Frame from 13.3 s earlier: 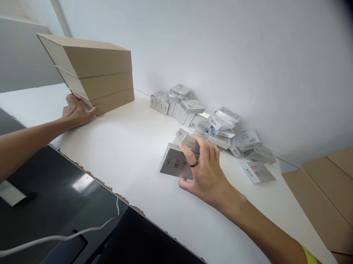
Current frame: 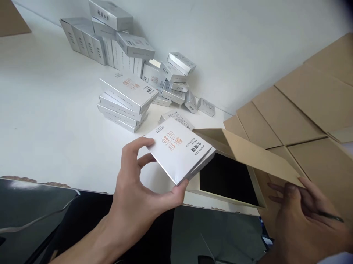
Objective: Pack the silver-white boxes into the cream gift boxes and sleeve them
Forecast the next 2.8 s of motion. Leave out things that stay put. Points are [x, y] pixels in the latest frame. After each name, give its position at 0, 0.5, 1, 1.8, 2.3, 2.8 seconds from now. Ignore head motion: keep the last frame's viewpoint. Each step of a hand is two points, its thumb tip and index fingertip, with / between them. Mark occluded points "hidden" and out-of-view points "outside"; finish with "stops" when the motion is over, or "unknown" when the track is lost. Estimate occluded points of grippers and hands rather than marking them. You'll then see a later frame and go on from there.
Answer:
silver-white tea box: [178, 147] [124, 167] [220, 179] [212, 180] [206, 181] [206, 181]
silver-white tea box: [201, 164] [138, 157] [138, 157] [138, 157] [138, 157] [143, 178]
left hand: [177, 180]/[153, 145] [138, 193]/[120, 165] [227, 205]/[216, 183] [226, 219]/[230, 193] [165, 179]/[155, 162] [118, 159]/[138, 155]
right hand: [285, 186]/[301, 175] [278, 190]/[293, 180] [293, 199]/[296, 186] [286, 199]/[293, 188] unknown

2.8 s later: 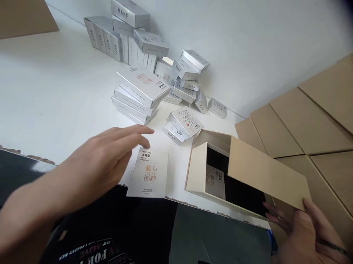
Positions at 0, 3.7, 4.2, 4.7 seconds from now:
silver-white tea box: [149, 173] [216, 183] stops
right hand: [291, 212]/[303, 197] [298, 218]/[312, 200] [316, 224]/[321, 209] [320, 224]/[323, 209]

